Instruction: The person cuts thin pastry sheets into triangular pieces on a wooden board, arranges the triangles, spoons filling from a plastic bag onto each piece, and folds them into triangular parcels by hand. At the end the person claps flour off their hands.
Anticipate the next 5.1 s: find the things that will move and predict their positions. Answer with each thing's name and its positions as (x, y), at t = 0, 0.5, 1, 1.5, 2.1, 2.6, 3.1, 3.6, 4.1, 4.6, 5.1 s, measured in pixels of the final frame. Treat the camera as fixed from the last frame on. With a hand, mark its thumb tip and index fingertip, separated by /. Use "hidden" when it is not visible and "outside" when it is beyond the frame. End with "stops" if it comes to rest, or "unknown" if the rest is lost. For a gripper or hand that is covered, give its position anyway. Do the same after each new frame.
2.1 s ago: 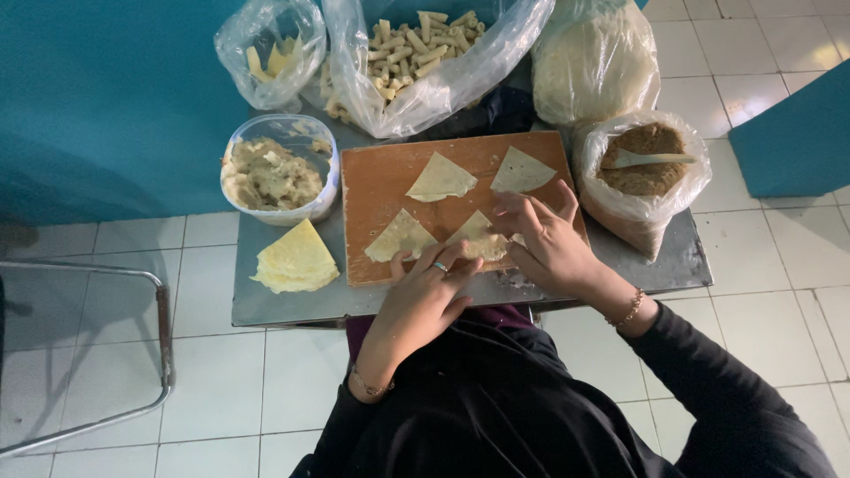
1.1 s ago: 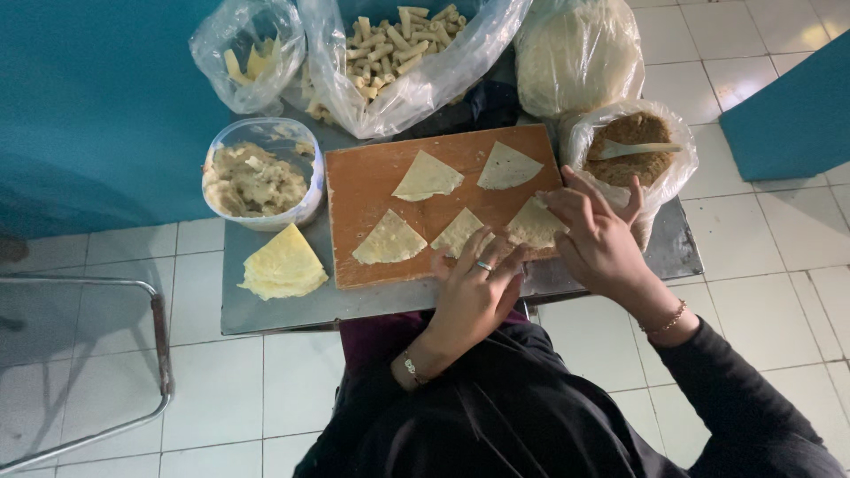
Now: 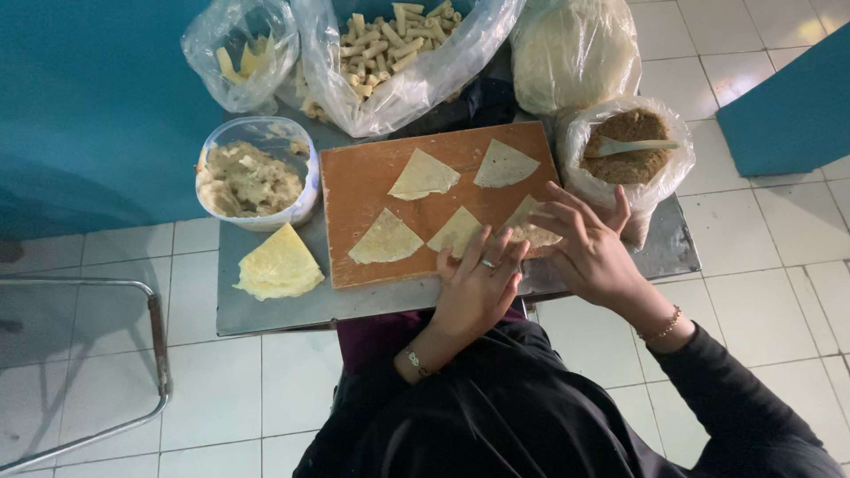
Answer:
left hand: (518, 276)/(525, 242) (517, 277)/(524, 243) (515, 277)/(525, 243) (515, 277)/(524, 242) (516, 277)/(524, 242) (509, 238)/(501, 210) (507, 222)/(492, 189) stops
right hand: (555, 249)/(536, 214) (565, 240)/(549, 205) (555, 240)/(539, 197) (552, 238)/(540, 196) (571, 244)/(562, 198) (529, 180)/(506, 137) (515, 181)/(502, 151) (508, 172)/(496, 143) (514, 174)/(498, 138) (516, 175)/(498, 140) (526, 174)/(508, 141)

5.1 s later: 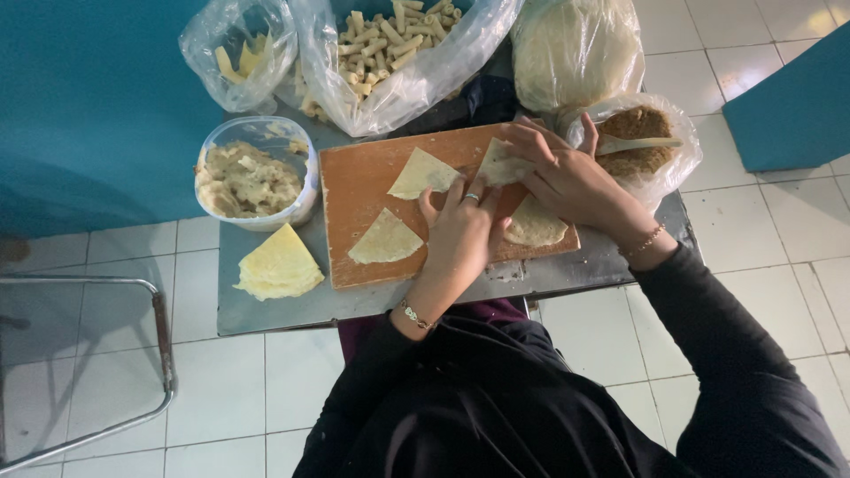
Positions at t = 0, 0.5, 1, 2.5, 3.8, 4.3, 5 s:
left hand: (504, 218)/(494, 188) (445, 215)/(433, 189) (451, 217)/(440, 193) (449, 218)/(439, 198) (438, 213)/(432, 202) stops
right hand: (527, 172)/(509, 139) (481, 174)/(462, 121) (450, 193)/(413, 151) (435, 192)/(406, 152) (448, 199)/(421, 163) (446, 192)/(423, 154) (451, 188)/(424, 150)

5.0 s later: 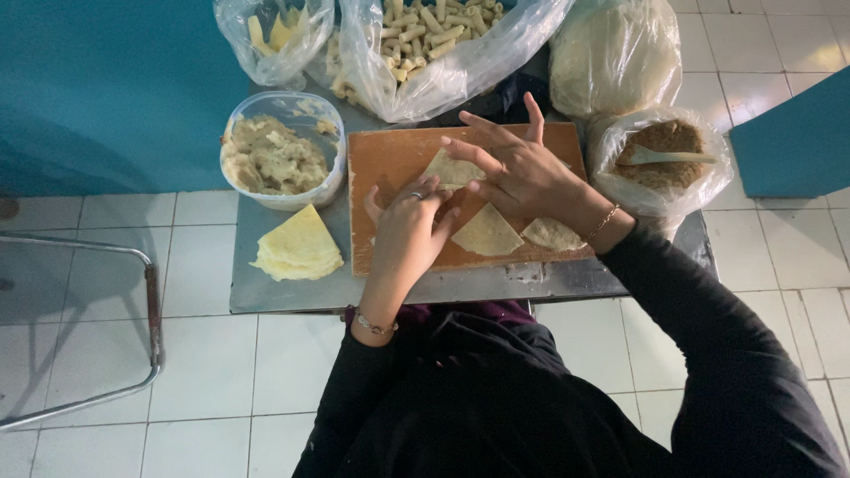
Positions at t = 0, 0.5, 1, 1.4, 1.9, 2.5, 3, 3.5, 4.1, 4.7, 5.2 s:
left hand: (455, 209)/(449, 197) (455, 210)/(450, 196) (456, 208)/(450, 191) (515, 314)/(523, 300) (522, 310)/(529, 294) (520, 308)/(528, 293) (525, 314)/(534, 298) (527, 315)/(535, 301) (530, 350)/(539, 333) (524, 346)/(537, 329) (478, 286)/(486, 278)
right hand: (470, 185)/(447, 143) (468, 167)/(445, 132) (468, 170)/(448, 123) (394, 201)/(358, 132) (347, 239)/(303, 207) (363, 153)/(340, 91) (369, 143)/(342, 99) (379, 195)/(361, 164) (313, 264)/(261, 236) (415, 211)/(382, 196) (702, 171)/(719, 165)

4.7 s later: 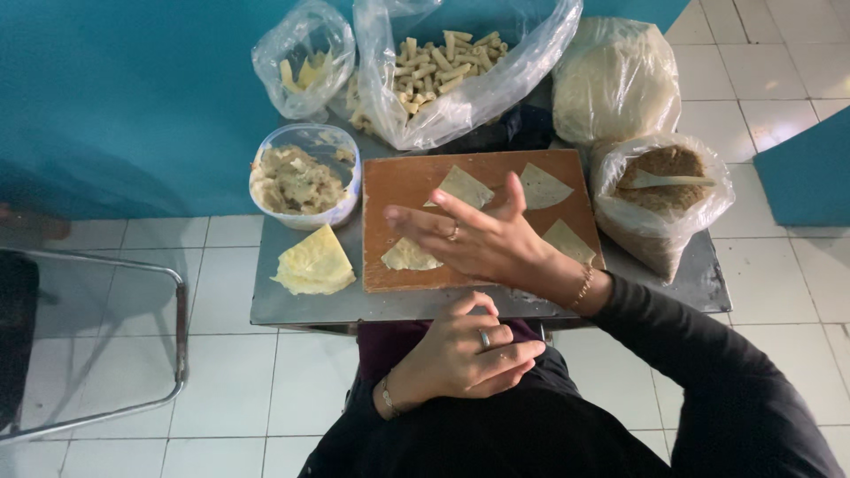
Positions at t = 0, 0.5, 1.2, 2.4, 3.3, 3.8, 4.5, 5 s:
white plastic spoon: (668, 179) (668, 179) (661, 165) (533, 229) (527, 231) (527, 231) (466, 227) (443, 227)
left hand: (530, 364)/(541, 347) (487, 306)/(494, 298) (487, 297)/(490, 293) (460, 272)/(474, 253) (469, 279)/(478, 258) (470, 280)/(481, 258) (396, 270)/(414, 256) (396, 268)/(414, 254)
right hand: (425, 233)/(394, 217) (709, 196)/(727, 189) (685, 167)/(684, 174) (567, 215)/(567, 215) (553, 224)/(553, 226) (555, 226)/(555, 228) (496, 217)/(497, 214) (470, 217)/(471, 215)

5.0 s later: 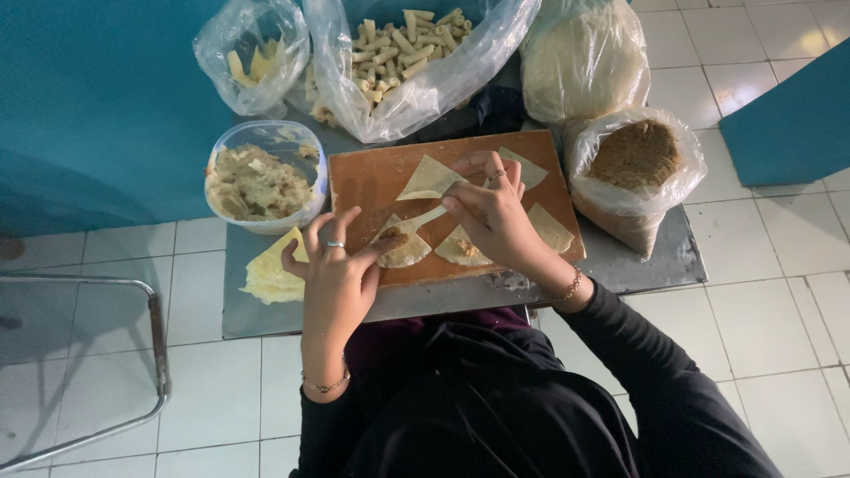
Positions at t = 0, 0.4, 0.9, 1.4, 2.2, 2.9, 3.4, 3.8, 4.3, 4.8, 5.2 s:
white plastic spoon: (420, 220) (419, 218) (424, 219) (454, 209) (578, 223) (582, 219) (546, 162) (529, 153) (532, 154) (540, 147) (586, 134)
left hand: (375, 264)/(392, 248) (376, 265)/(389, 252) (373, 268)/(387, 253) (375, 268)/(387, 250) (512, 246)/(539, 230) (518, 260)/(541, 242) (482, 220)/(497, 201) (478, 197)/(512, 170) (483, 196)/(500, 179) (470, 202)/(501, 174) (407, 202)/(419, 181)
right hand: (447, 206)/(448, 203) (447, 205)/(446, 204) (452, 204)/(451, 203) (495, 198)/(496, 194) (620, 221)/(618, 217) (629, 211)/(628, 214) (586, 156)/(589, 157) (559, 146)/(564, 141) (565, 146)/(566, 142) (570, 136)/(574, 138) (641, 128)/(636, 134)

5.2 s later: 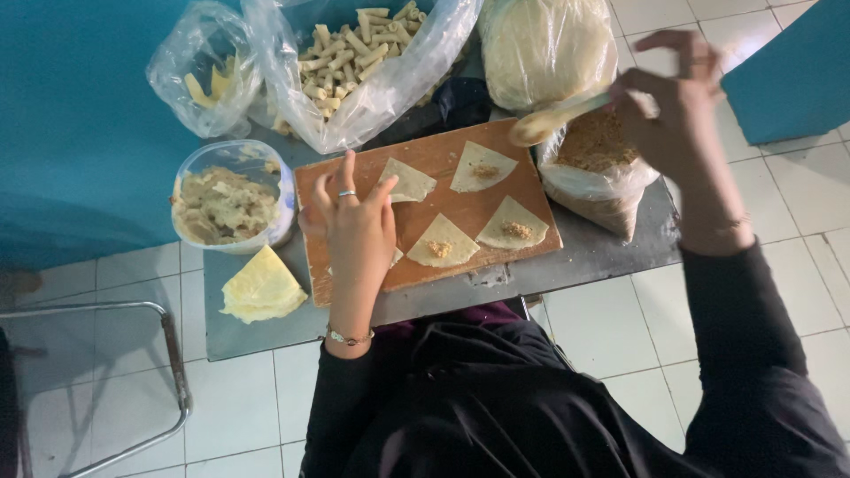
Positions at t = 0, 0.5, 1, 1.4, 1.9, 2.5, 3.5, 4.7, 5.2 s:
white plastic spoon: (563, 114) (605, 121) (636, 105) (487, 116) (427, 160) (428, 175) (549, 125) (601, 150) (601, 150)
left hand: (386, 204)/(396, 182) (398, 181)/(392, 187) (359, 192)/(371, 182) (382, 218)/(400, 195) (390, 233)/(408, 201) (395, 226)/(405, 206) (387, 241)/(385, 232) (431, 253)/(427, 244) (446, 245)/(446, 231)
right hand: (619, 102)/(614, 109) (642, 119)/(641, 120) (693, 93)/(684, 99) (526, 88)/(526, 98) (456, 140)/(461, 143) (459, 178)/(454, 165) (600, 131)/(599, 130) (482, 255)/(490, 243) (480, 253)/(490, 230)

